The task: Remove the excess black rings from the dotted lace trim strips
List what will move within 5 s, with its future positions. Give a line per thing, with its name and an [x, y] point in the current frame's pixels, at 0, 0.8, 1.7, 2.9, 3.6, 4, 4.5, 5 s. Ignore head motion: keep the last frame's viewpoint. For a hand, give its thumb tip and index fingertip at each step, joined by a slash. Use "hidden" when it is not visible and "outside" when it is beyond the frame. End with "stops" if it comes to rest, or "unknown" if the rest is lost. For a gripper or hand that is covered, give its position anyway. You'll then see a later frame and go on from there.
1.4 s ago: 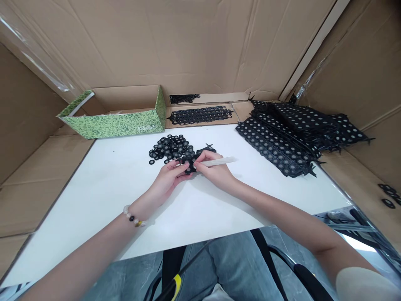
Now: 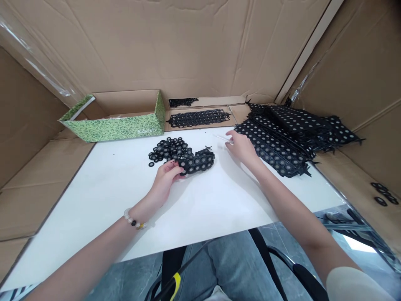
black perforated ring strip: [196, 162] [194, 171] [168, 177] [162, 187] [178, 184] [180, 182] [179, 186] [182, 183]
white pen-shaped tool: [222, 138] [230, 144] stops
left hand: [185, 170]/[181, 168] [182, 170]/[182, 169] [116, 146]/[113, 151] [208, 176]/[197, 182] [178, 153]/[182, 160] [168, 147]/[167, 140] [201, 169]/[194, 178] [163, 147]/[166, 144]
right hand: [227, 144]/[225, 136] [197, 171]/[196, 165] [214, 179]/[209, 174] [201, 174]/[199, 165] [211, 165]/[205, 159] [208, 168]/[204, 152] [203, 169]/[195, 155] [207, 169]/[203, 165]

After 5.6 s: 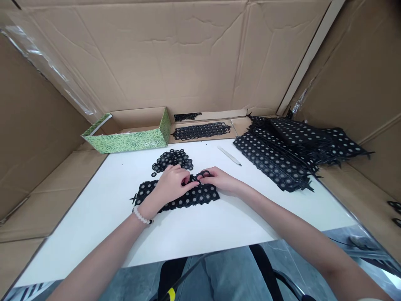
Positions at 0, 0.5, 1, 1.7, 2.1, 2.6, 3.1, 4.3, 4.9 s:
black perforated ring strip: [182, 196] [181, 193] [185, 198] [186, 196] [188, 197] [190, 200] [186, 198] [191, 198] [201, 204]
left hand: [197, 182]/[185, 186] [166, 159]/[168, 163] [190, 178]/[182, 182] [166, 158]/[171, 160] [185, 170]/[180, 175] [195, 184]/[189, 190] [165, 159]/[168, 155] [172, 162]/[166, 167] [193, 188]/[186, 193]
right hand: [200, 181]/[199, 182] [207, 179]/[207, 182] [199, 181]/[199, 182] [207, 184]/[207, 188] [199, 189]/[200, 182] [199, 190]/[202, 189] [203, 190]/[198, 184] [196, 192]/[198, 188] [201, 187]/[194, 189]

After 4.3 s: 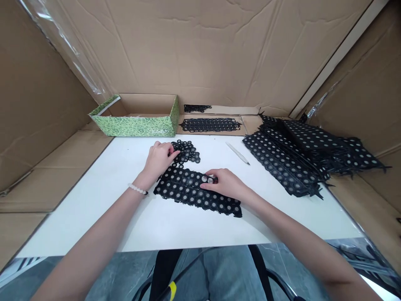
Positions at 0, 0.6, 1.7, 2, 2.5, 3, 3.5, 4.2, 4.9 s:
black perforated ring strip: [196, 191] [206, 198] [211, 194] [210, 196] [207, 192] [212, 194] stops
left hand: [179, 152]/[172, 156] [200, 181]/[192, 185] [205, 182]/[194, 182] [194, 175]/[190, 181] [176, 151]/[181, 142] [203, 176]/[205, 174] [175, 149]/[179, 152] [139, 142]/[142, 141] [193, 164]/[191, 163]
right hand: [202, 185]/[204, 182] [207, 181]/[199, 182] [217, 180]/[205, 181] [215, 180]/[208, 185] [213, 179]/[203, 181] [206, 176]/[205, 179] [207, 180]/[212, 182] [207, 180]/[211, 183] [208, 174]/[206, 177]

